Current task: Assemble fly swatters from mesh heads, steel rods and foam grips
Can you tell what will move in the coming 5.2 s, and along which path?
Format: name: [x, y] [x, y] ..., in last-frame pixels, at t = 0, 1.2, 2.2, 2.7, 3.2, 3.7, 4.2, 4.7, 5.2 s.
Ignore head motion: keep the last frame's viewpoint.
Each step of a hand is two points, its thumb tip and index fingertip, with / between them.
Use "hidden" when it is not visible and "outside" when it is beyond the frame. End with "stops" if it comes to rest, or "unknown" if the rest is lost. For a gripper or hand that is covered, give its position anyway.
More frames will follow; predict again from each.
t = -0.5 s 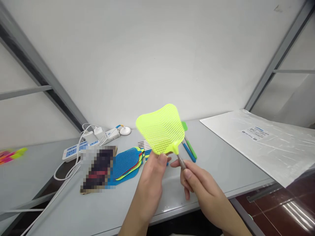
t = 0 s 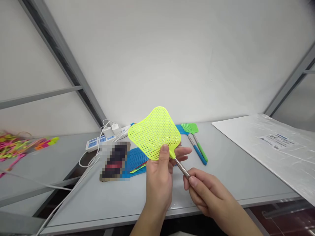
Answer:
yellow fly swatter: [178, 163] [205, 139] stops
blue foam grip: [165, 163] [165, 163] [165, 163] [165, 163] [165, 163] [168, 164] [166, 169] [165, 166] [171, 174]
telescopic steel rod: hidden hidden hidden hidden hidden hidden hidden [166, 139] [165, 123]
left hand: [164, 144]/[181, 145] [192, 189]/[191, 185] [184, 176]/[184, 180] [188, 180]/[183, 182] [172, 174]/[175, 174] [169, 177]/[173, 174] [170, 181]/[170, 181] [163, 174]/[162, 171] [162, 179]/[166, 178]
right hand: [188, 176]/[185, 192] [205, 143]/[205, 137] [190, 169]/[189, 167] [191, 172]/[186, 166] [190, 172]/[185, 164] [190, 172]/[185, 165] [177, 141]/[177, 144] [164, 138]/[165, 139] [168, 127]/[167, 125]

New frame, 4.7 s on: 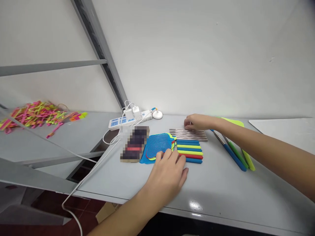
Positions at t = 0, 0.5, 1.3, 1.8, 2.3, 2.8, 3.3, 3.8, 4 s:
blue foam grip: [190, 161] [198, 171] [195, 172] [200, 178] [191, 177] [191, 185] [190, 179] [170, 175] [173, 182]
telescopic steel rod: [188, 129] [192, 110] [257, 168] [247, 176] [220, 176] [213, 181] [206, 170] [184, 154] [193, 159]
left hand: [186, 169]/[184, 164] [184, 173]/[189, 173] [195, 175]/[201, 170] [197, 181]/[207, 176] [196, 178]/[196, 175] [168, 158]/[191, 167] [198, 181]/[197, 182] [181, 172]/[188, 163] [187, 177]/[192, 173]
right hand: [187, 128]/[187, 129] [196, 116]/[195, 114] [248, 169]/[248, 167] [229, 181]/[226, 177] [225, 180]/[224, 176] [221, 183]/[212, 182] [211, 172]/[205, 155] [164, 160]/[154, 144] [163, 163]/[155, 146]

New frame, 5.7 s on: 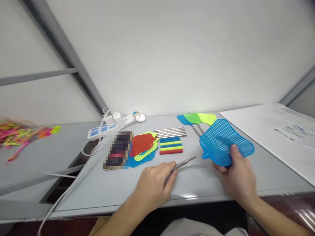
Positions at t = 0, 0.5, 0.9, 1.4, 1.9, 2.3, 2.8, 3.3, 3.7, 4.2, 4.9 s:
blue foam grip: hidden hidden [172, 172] hidden hidden hidden hidden hidden hidden hidden [129, 171]
telescopic steel rod: [182, 163] [183, 162] [183, 164] [184, 166] [185, 167] [188, 171] [195, 164] [208, 160] [219, 170] [242, 149] [235, 163]
blue mesh swatter head: hidden [219, 144] [220, 145] [221, 147] [219, 151] [227, 157] [250, 146] [282, 136] [294, 155] outside outside
left hand: [174, 173]/[176, 170] [176, 173]/[178, 166] [175, 174]/[178, 167] [176, 176]/[179, 173] [177, 175]/[180, 169] [180, 179]/[184, 171] [176, 173]/[177, 176] [179, 175]/[181, 172] [185, 177]/[184, 173] [168, 166]/[163, 170] [174, 169]/[171, 165]

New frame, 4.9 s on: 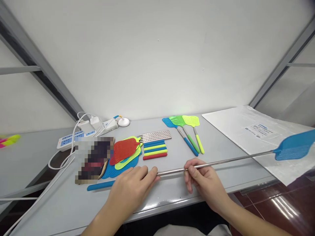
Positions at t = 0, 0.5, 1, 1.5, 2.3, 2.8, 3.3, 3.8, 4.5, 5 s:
blue foam grip: [104, 185] [97, 182] [146, 174] [144, 174] [162, 181] [151, 174] [154, 177] [154, 182] [160, 185] [151, 179]
telescopic steel rod: [212, 164] [217, 153] [225, 154] [224, 157] [231, 161] [217, 153] [224, 154] [224, 165] [219, 173] [205, 163]
blue mesh swatter head: [297, 146] outside hidden hidden hidden [285, 129] [291, 131] [293, 150] [280, 156] [270, 145]
left hand: [155, 176]/[154, 172] [146, 171]/[142, 172] [153, 176]/[147, 175] [148, 177]/[142, 180] [170, 184]/[163, 185] [154, 178]/[150, 177] [160, 179]/[155, 181] [160, 184]/[156, 182] [168, 189]/[161, 189] [157, 180]/[152, 182]
right hand: [190, 164]/[186, 168] [233, 143]/[228, 147] [263, 137]/[268, 139] [210, 155]/[205, 159] [184, 174]/[182, 180] [208, 155]/[203, 154] [203, 160]/[195, 164] [183, 177]/[178, 169] [183, 188]/[181, 183] [224, 151]/[207, 150]

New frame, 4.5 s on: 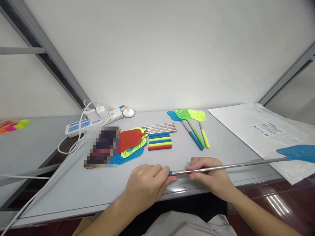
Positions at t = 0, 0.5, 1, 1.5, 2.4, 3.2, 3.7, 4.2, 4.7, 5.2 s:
yellow fly swatter: [201, 125] [201, 125] [201, 125] [201, 125] [201, 125] [201, 125] [201, 125] [201, 125] [198, 117] [195, 115]
blue foam grip: [166, 174] [157, 167] [157, 168] [156, 167] [159, 167] [203, 152] [205, 137] [200, 136] stops
telescopic steel rod: [227, 167] [213, 156] [200, 160] [186, 161] [176, 164] [217, 131] [198, 122] [194, 125] [191, 124] [191, 124]
blue mesh swatter head: [300, 153] [289, 141] [275, 149] [243, 153] [213, 156] [238, 104] [192, 110] [186, 114] [183, 114] [183, 114]
left hand: [174, 178]/[166, 177] [163, 169]/[157, 171] [165, 170]/[159, 171] [163, 169]/[160, 168] [166, 169]/[162, 166] [168, 178]/[173, 171] [169, 180]/[173, 177] [193, 174]/[193, 167] [202, 158]/[199, 137] [200, 156]/[201, 138]
right hand: [188, 178]/[187, 174] [233, 146]/[215, 144] [223, 146]/[205, 143] [216, 155]/[191, 144] [204, 154]/[186, 155] [209, 135]/[204, 132] [193, 121]/[195, 118] [194, 119]/[195, 121] [197, 123]/[200, 128] [195, 121]/[201, 128]

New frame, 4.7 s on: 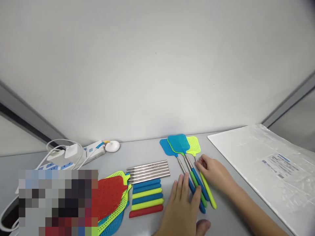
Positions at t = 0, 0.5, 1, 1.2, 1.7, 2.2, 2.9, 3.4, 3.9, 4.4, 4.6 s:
yellow fly swatter: [198, 164] [194, 160] [194, 159] [194, 160] [195, 158] [197, 161] stops
blue foam grip: [200, 184] [200, 184] [200, 184] [200, 184] [200, 184] [200, 184] [200, 184] [207, 198] [207, 204] [199, 187] [200, 187]
telescopic steel rod: [188, 161] [188, 161] [188, 161] [188, 161] [188, 161] [188, 161] [190, 157] [207, 168] [202, 170] [190, 160] [190, 161]
blue mesh swatter head: [179, 143] [179, 143] [179, 143] [179, 143] [179, 143] [179, 143] [182, 140] [206, 145] [198, 147] [185, 142] [184, 143]
left hand: [207, 223]/[201, 186] [205, 220]/[203, 187] [202, 213]/[203, 190] [200, 215]/[204, 189] [201, 213]/[199, 183] [201, 208]/[199, 182] [199, 209]/[199, 185] [199, 209]/[199, 189] [199, 210]/[199, 188] [199, 211]/[199, 192] [199, 211]/[200, 193]
right hand: [197, 160]/[201, 167] [195, 158]/[202, 168] [193, 156]/[198, 165] [194, 156]/[199, 166] [195, 160]/[201, 170] [208, 183]/[214, 193] [189, 159]/[193, 161] [206, 169]/[208, 175] [204, 174]/[207, 180] [193, 162]/[196, 166] [193, 159]/[198, 165]

